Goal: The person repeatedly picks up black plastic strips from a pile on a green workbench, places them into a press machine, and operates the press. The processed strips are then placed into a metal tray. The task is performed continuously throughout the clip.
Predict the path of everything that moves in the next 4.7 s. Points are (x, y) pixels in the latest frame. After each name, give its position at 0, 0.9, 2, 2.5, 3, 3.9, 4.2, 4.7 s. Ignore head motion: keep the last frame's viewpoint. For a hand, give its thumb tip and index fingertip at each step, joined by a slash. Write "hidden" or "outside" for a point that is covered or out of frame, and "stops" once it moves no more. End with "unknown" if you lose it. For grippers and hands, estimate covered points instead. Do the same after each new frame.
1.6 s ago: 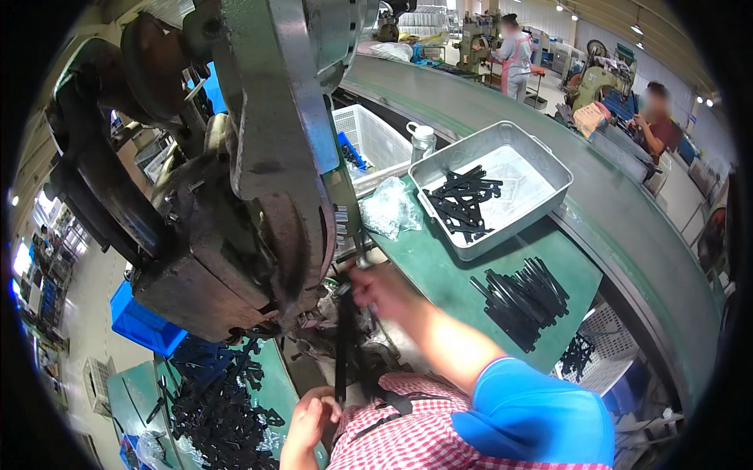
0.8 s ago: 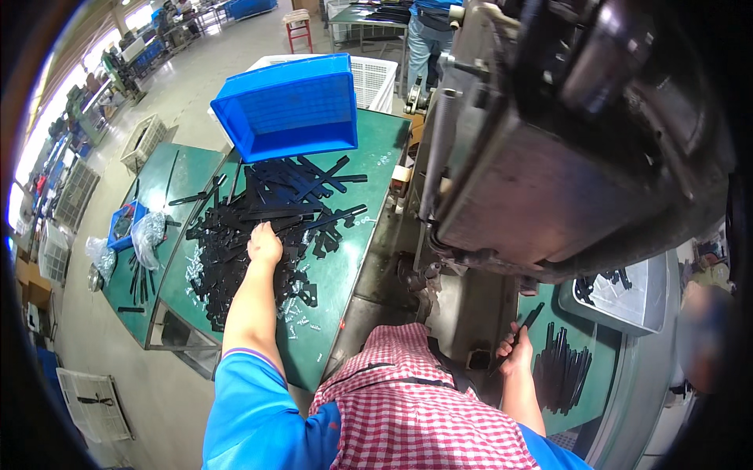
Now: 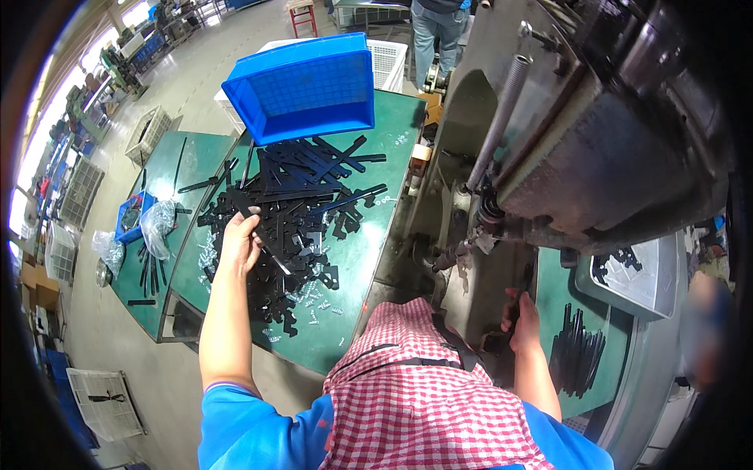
narrow black strip: (511, 323) (484, 307) (484, 289) (469, 295) (448, 302) (446, 296) stops
narrow black strip: hidden (504, 271) hidden hidden (485, 261) hidden hidden (530, 265)
wide black strip: (256, 237) (427, 290) (462, 286) (451, 290) (441, 295) (439, 289) stops
left hand: (259, 217)/(258, 211) (430, 311)/(441, 306) (324, 246)/(315, 237) (321, 244)/(310, 237) (347, 225)/(342, 230) (387, 250)/(388, 231) (325, 251)/(325, 240) (367, 253)/(369, 237)
right hand: (524, 293)/(508, 294) (490, 284)/(481, 289) (494, 222)/(493, 214) (502, 230)/(502, 234) (473, 235)/(468, 223) (489, 230)/(489, 229) (484, 226)/(486, 222) (509, 260)/(509, 268)

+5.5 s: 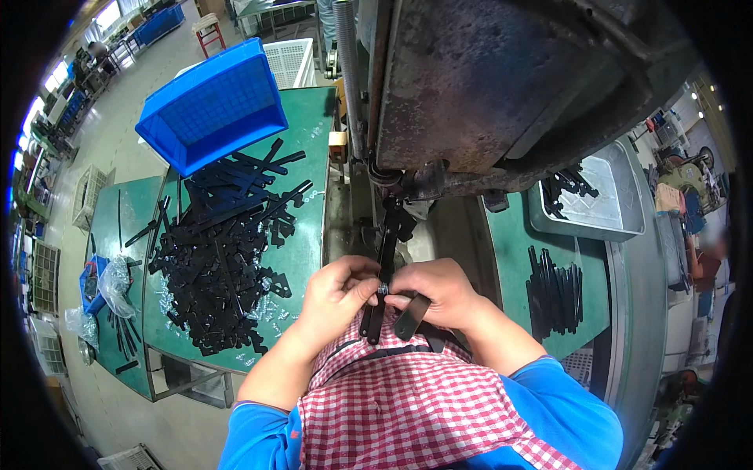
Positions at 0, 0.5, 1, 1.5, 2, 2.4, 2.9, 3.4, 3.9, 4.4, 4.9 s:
narrow black strip: (412, 317) (393, 344) (422, 238) hidden hidden hidden (515, 247) (490, 253) (456, 254) (431, 263) (425, 264)
wide black strip: hidden hidden hidden hidden hidden hidden hidden hidden (256, 229) (325, 213) (331, 243)
small silver spring: (382, 289) (370, 287) (398, 217) (398, 212) (396, 210) hidden hidden hidden hidden hidden hidden
left hand: (378, 284)/(376, 270) (375, 267)/(381, 275) (356, 245)/(373, 244) (385, 278)/(395, 275) (391, 288)/(398, 290) (388, 289)/(403, 291) (379, 288)/(374, 283) (236, 276)/(224, 272) (247, 224)/(250, 219) (324, 210)/(322, 204) (335, 241)/(336, 234)
right hand: (392, 305)/(394, 291) (398, 301)/(399, 295) (404, 220)/(405, 207) (418, 230)/(430, 211) (415, 184)/(421, 172) (414, 186)/(413, 180) (539, 207)/(528, 218) (498, 241)/(479, 240) (449, 241)/(434, 235) (427, 258)/(417, 223) (416, 260)/(406, 225)

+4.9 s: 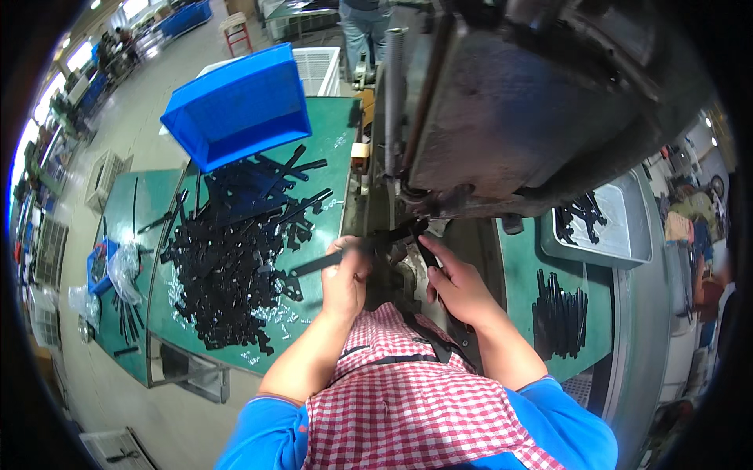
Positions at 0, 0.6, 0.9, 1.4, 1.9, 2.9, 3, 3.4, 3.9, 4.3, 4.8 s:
narrow black strip: (440, 280) (449, 265) (450, 267) (436, 275) (436, 285) (439, 279) (437, 275) (439, 277) (426, 290) (427, 298) (407, 300)
wide black strip: (351, 251) (416, 275) (417, 276) (405, 282) (400, 286) (429, 278) (426, 277) (428, 277) (415, 290) (414, 298) (387, 290)
small silver spring: hidden hidden hidden hidden hidden hidden hidden (281, 260) (411, 218) (407, 226) (400, 223)
left hand: (355, 249)/(357, 244) (270, 301)/(256, 289) (276, 291)/(265, 280) (309, 241)/(304, 239) (414, 238)/(415, 232) (284, 309)/(280, 302) (284, 305)/(275, 299) (288, 264)/(283, 257) (414, 230)/(412, 212) (421, 279)/(424, 282) (397, 277)/(398, 290)
right hand: (432, 275)/(425, 241) (423, 202)/(429, 190) (443, 197)/(443, 189) (427, 224)/(426, 216) (434, 209)/(437, 195) (431, 216)/(439, 195) (431, 217)/(436, 197) (427, 217)/(428, 205) (423, 215)/(419, 205) (414, 213)/(416, 202) (413, 212)/(413, 207)

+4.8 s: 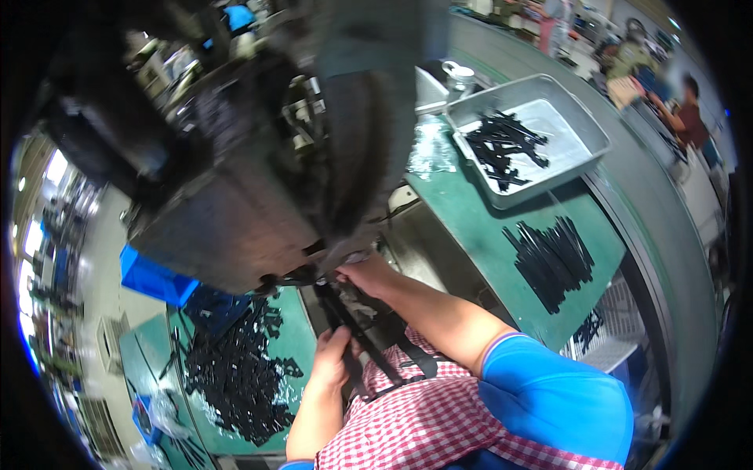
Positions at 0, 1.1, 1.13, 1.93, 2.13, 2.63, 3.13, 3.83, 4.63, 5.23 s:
narrow black strip: hidden hidden hidden (465, 308) (460, 329) (395, 322) (385, 319) (384, 304) (369, 321) (366, 323)
wide black strip: hidden hidden hidden (238, 316) (237, 320) (285, 319) (331, 331) (367, 319) (353, 329) (349, 331)
left hand: (343, 328)/(353, 335) (441, 353)/(436, 350) (437, 352)/(433, 350) (268, 313)/(261, 309) (267, 299)/(266, 299) (278, 318)/(277, 317) (326, 325)/(324, 325) (307, 383)/(299, 375) (294, 367)/(286, 365) (307, 350)/(308, 346)
right hand: (328, 266)/(327, 261) (547, 259)/(551, 254) (550, 259)/(553, 254) (449, 292)/(447, 289) (444, 305)/(442, 299) (380, 317)/(386, 309) (349, 292)/(357, 292) (343, 239)/(342, 222) (344, 267)/(343, 257) (346, 284)/(341, 260)

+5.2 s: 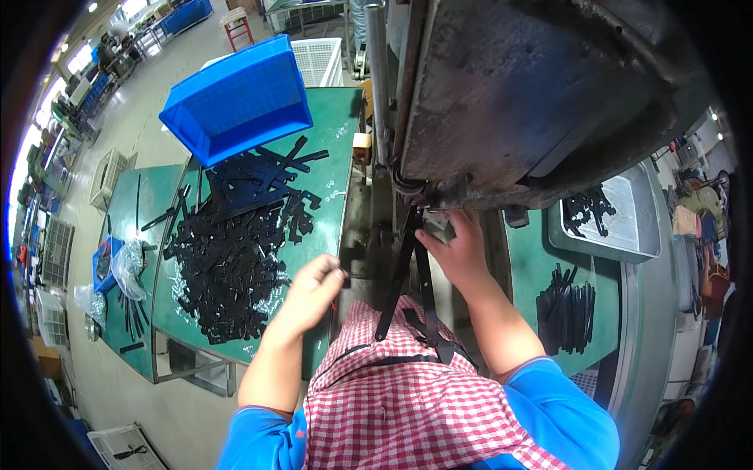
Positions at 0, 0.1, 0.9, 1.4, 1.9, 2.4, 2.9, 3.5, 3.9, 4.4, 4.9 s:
narrow black strip: (426, 280) (426, 280) (413, 283) (406, 285) (413, 284) (421, 289) hidden hidden hidden hidden hidden
narrow black strip: hidden hidden hidden hidden hidden hidden hidden (563, 287) (562, 292) (453, 254) (446, 262)
wide black strip: hidden hidden hidden hidden hidden hidden hidden hidden (355, 290) (386, 261) (392, 274)
small silver spring: hidden hidden (351, 244) (382, 229) (406, 217) (413, 221) hidden hidden hidden hidden hidden
left hand: (342, 274)/(342, 271) (358, 287)/(355, 280) (355, 242)/(357, 228) (412, 217)/(404, 197) (406, 246)/(402, 236) (415, 259)/(422, 269) (259, 207)/(257, 197) (249, 246)/(248, 241) (362, 273)/(366, 269) (392, 257)/(394, 259) (370, 335)/(374, 331)
right hand: (426, 230)/(436, 204) (429, 243)/(440, 213) (425, 205)/(429, 198) (421, 210)/(419, 197) (418, 206)/(417, 198) (432, 203)/(428, 208) (606, 244)/(599, 241) (540, 311)/(557, 302) (560, 302)/(568, 291) (489, 284)/(478, 263) (470, 246)/(466, 219)

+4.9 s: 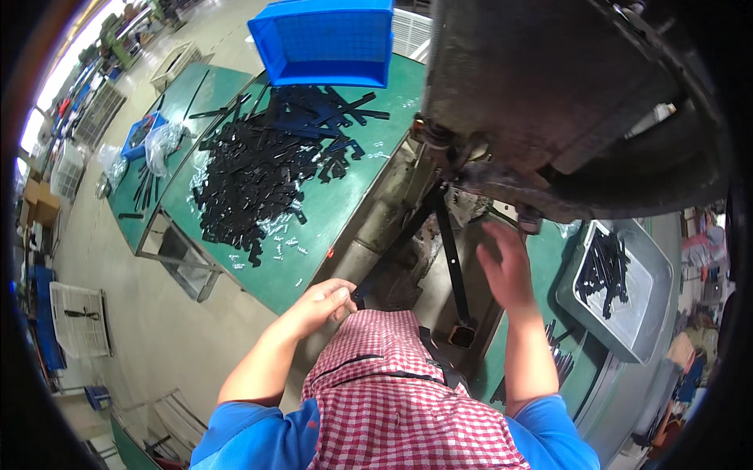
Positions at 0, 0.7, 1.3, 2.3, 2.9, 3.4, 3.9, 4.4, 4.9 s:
narrow black strip: (452, 256) (467, 260) (443, 254) (451, 264) (442, 266) (439, 271) (441, 261) hidden hidden
wide black strip: (398, 244) (428, 255) (403, 244) (413, 253) (404, 252) (404, 257) (395, 245) hidden hidden
small silver spring: hidden hidden hidden (300, 282) (442, 186) (435, 199) (437, 189) hidden hidden
left hand: (349, 291)/(355, 291) (263, 251)/(255, 240) (377, 201)/(391, 190) (298, 288)/(299, 273) (431, 192)/(436, 171) (426, 240)/(428, 242) (406, 233)/(420, 251) (354, 241)/(363, 241) (352, 178)/(352, 173)
right hand: (481, 252)/(488, 225) (477, 189)/(478, 174) (454, 197)/(463, 187) (468, 196)/(474, 181) (458, 200)/(470, 183) (450, 190)/(463, 174) (461, 190)/(458, 188) (613, 327)/(611, 333) (545, 361)/(542, 363)

